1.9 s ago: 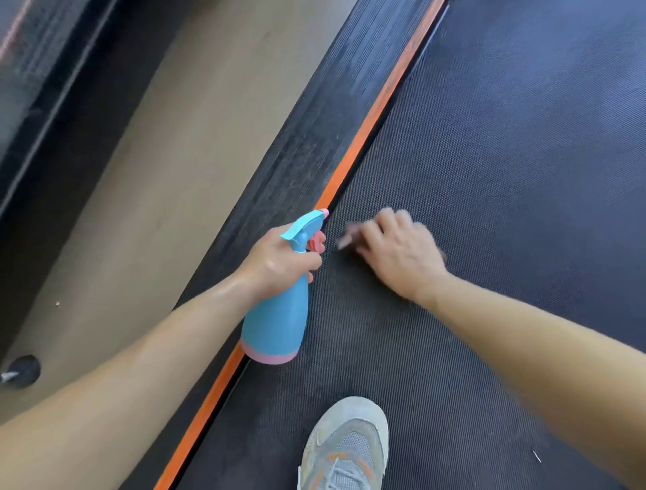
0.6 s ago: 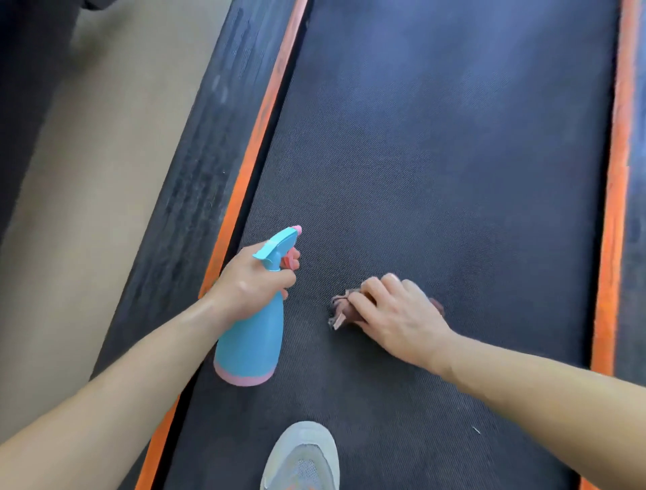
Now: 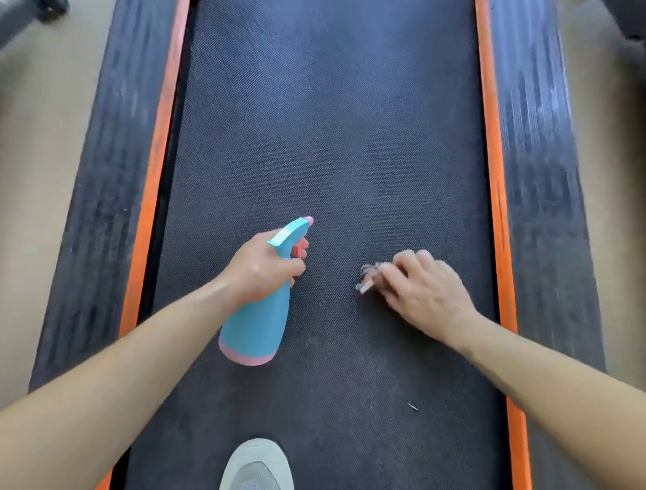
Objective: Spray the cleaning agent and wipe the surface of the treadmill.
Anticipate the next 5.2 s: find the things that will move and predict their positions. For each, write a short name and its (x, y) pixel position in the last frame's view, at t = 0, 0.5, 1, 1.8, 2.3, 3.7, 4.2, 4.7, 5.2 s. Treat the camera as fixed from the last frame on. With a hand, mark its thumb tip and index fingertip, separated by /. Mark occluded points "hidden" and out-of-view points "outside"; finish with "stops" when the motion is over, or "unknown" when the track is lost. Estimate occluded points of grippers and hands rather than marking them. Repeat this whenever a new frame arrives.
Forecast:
blue spray bottle with pink trim: (262, 302) (258, 323) (267, 335) (277, 474) outside (232, 475) (224, 480) stops
brown cleaning cloth: (402, 285) (422, 262) (421, 259) (446, 418) (451, 437) (370, 398) (369, 409) (363, 440) (354, 454)
left hand: (298, 267)/(306, 246) (297, 284)/(314, 255) (299, 297)/(313, 251) (324, 436)/(337, 400) (316, 460)/(317, 448) (273, 430)/(287, 392) (264, 431)/(283, 383) (267, 430)/(283, 400) (263, 432)/(273, 406)
right hand: (384, 283)/(392, 268) (397, 253)/(411, 249) (398, 253)/(412, 248) (425, 411)/(435, 392) (428, 431)/(438, 410) (339, 390)/(359, 381) (340, 404)/(357, 393) (332, 443)/(344, 428) (325, 464)/(335, 447)

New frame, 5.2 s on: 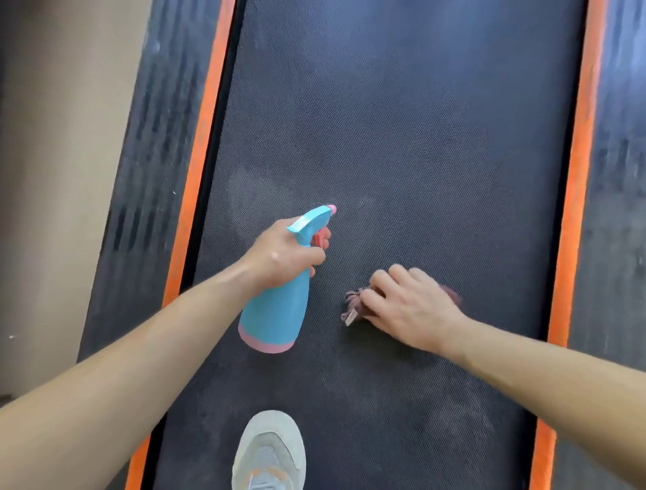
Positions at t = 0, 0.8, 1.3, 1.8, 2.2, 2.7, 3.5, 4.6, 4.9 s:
blue spray bottle with pink trim: (283, 291) (244, 316) (247, 308) (234, 317) (231, 317) (261, 285) (248, 284) (178, 355) (171, 341)
brown cleaning cloth: (396, 301) (372, 202) (367, 198) (350, 201) (337, 270) (367, 292) (392, 220) (301, 191) (282, 265)
left hand: (321, 256)/(329, 240) (274, 276)/(290, 250) (278, 269)/(289, 248) (263, 279)/(274, 262) (262, 278)/(269, 265) (290, 250)/(304, 222) (278, 250)/(301, 216) (200, 310)/(217, 274) (194, 295)/(204, 263)
right hand: (367, 308)/(378, 294) (343, 199)/(361, 186) (339, 193)/(358, 184) (320, 198)/(338, 186) (308, 272)/(320, 259) (340, 292)/(351, 279) (358, 207)/(378, 206) (271, 189)/(294, 176) (254, 273)/(260, 254)

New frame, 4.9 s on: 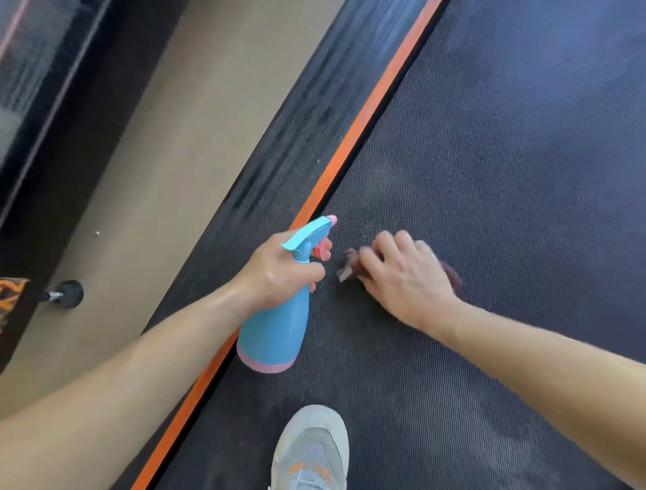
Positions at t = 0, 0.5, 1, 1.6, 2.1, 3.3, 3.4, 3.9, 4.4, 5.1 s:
blue spray bottle with pink trim: (282, 306) (281, 289) (274, 284) (275, 290) (276, 303) (244, 348) (242, 364) (244, 397) (232, 375) (250, 333)
brown cleaning cloth: (396, 271) (385, 239) (383, 234) (373, 255) (391, 309) (337, 321) (353, 314) (411, 273) (338, 325) (353, 247)
left hand: (314, 269)/(338, 243) (312, 250)/(337, 209) (304, 244)/(327, 202) (306, 250)/(325, 215) (312, 264)/(323, 242) (273, 307)/(292, 282) (276, 322)/(294, 302) (288, 355)/(286, 351) (260, 332)/(282, 294) (279, 293)/(291, 273)
right hand: (363, 267)/(377, 251) (354, 237)/(369, 221) (352, 232)/(367, 217) (340, 265)/(351, 245) (359, 315)/(368, 300) (306, 333)/(314, 311) (320, 321)/(331, 301) (381, 268)/(402, 256) (307, 334)/(315, 317) (327, 243)/(342, 229)

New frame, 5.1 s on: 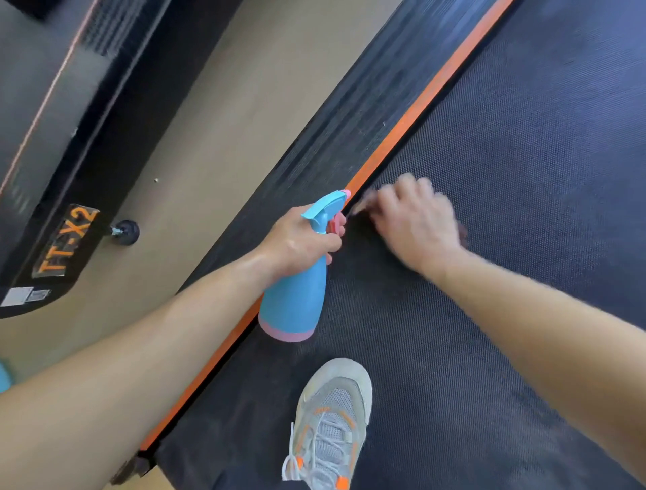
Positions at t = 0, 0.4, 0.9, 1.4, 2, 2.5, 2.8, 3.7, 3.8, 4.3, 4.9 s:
blue spray bottle with pink trim: (300, 277) (309, 272) (291, 270) (258, 313) (308, 303) (295, 338) (254, 375) (261, 340) (256, 342) (244, 338) (308, 338)
brown cleaning cloth: (406, 215) (397, 275) (375, 287) (404, 234) (412, 308) (411, 329) (432, 219) (371, 285) (379, 245) (356, 262) (457, 298)
left hand: (332, 244)/(344, 228) (341, 238)/(355, 226) (331, 237)/(340, 215) (297, 279)/(324, 240) (346, 275)/(369, 257) (331, 310)/(348, 300) (286, 337)/(311, 309) (292, 310)/(311, 284) (289, 315)/(307, 282) (275, 314)/(293, 291) (344, 317)/(378, 292)
right hand: (380, 208)/(397, 195) (368, 276)/(379, 263) (345, 285)/(354, 272) (376, 226)/(396, 218) (387, 299)/(403, 283) (381, 323)/(396, 310) (403, 206)/(426, 195) (341, 284)/(354, 268) (350, 241)/(367, 226) (326, 259)/(340, 244) (428, 288)/(448, 277)

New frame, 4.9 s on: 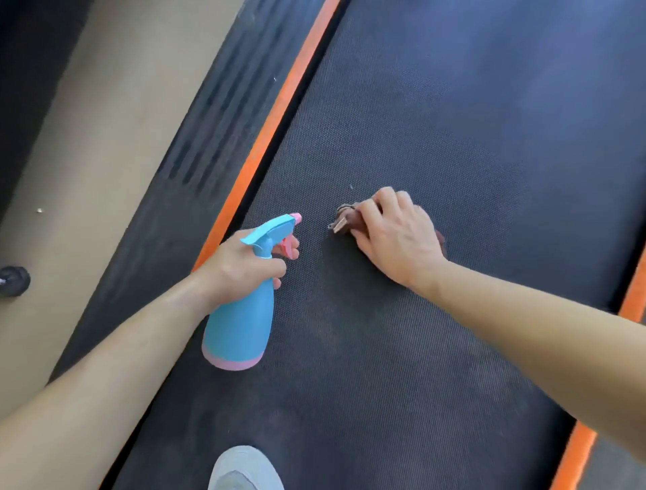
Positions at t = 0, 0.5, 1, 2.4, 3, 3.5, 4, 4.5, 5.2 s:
blue spray bottle with pink trim: (246, 302) (336, 316) (380, 338) (317, 316) (314, 405) (296, 403) (340, 464) (375, 427) (358, 411)
brown cleaning cloth: (384, 228) (452, 371) (524, 391) (446, 315) (408, 363) (408, 362) (484, 467) (514, 383) (453, 408)
left hand: (279, 270)/(307, 236) (378, 297)/(415, 280) (437, 342)/(439, 332) (365, 299)/(392, 291) (377, 376)/(393, 354) (351, 379)/(374, 342) (407, 468)/(416, 425) (436, 418)/(443, 386) (419, 401)/(423, 367)
right hand: (356, 227)/(371, 212) (427, 363)/(434, 345) (495, 374)/(513, 357) (415, 302)/(435, 293) (373, 349)/(390, 343) (373, 352)/(391, 338) (457, 438)/(486, 447) (489, 357)/(513, 359) (429, 385)/(447, 386)

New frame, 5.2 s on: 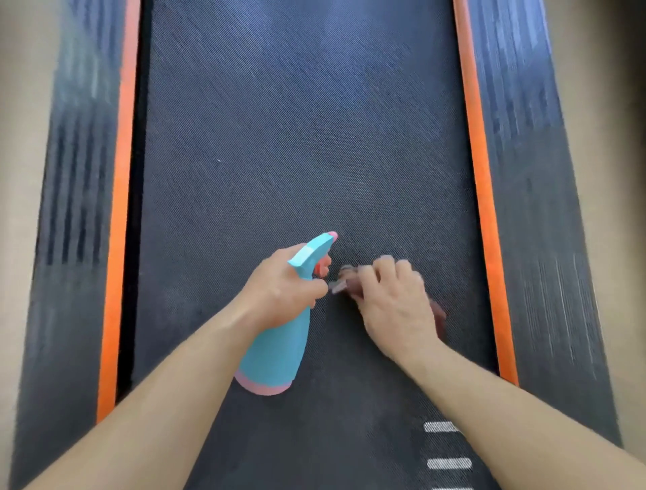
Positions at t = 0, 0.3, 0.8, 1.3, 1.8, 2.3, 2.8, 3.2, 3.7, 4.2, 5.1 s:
blue spray bottle with pink trim: (281, 326) (246, 332) (217, 330) (211, 341) (217, 338) (230, 346) (285, 370) (294, 367) (269, 351) (261, 352) (257, 343)
brown cleaning cloth: (388, 298) (383, 214) (361, 213) (343, 229) (338, 261) (349, 292) (393, 361) (394, 353) (432, 266) (407, 278) (397, 276)
left hand: (320, 288)/(330, 267) (290, 296)/(307, 269) (262, 287)/(279, 243) (240, 297)/(259, 249) (245, 294)/(264, 257) (265, 320)/(279, 297) (321, 344)/(340, 331) (341, 348)/(345, 334) (314, 327)/(324, 318) (304, 330)/(313, 316) (302, 318)/(315, 297)
right hand: (362, 291)/(374, 282) (356, 202)/(376, 197) (326, 210)/(346, 197) (312, 228)/(331, 213) (306, 262)/(322, 245) (314, 294)/(333, 279) (364, 348)/(388, 342) (368, 336)/(391, 336) (405, 251)/(430, 245) (378, 278)/(397, 259) (365, 278)/(380, 255)

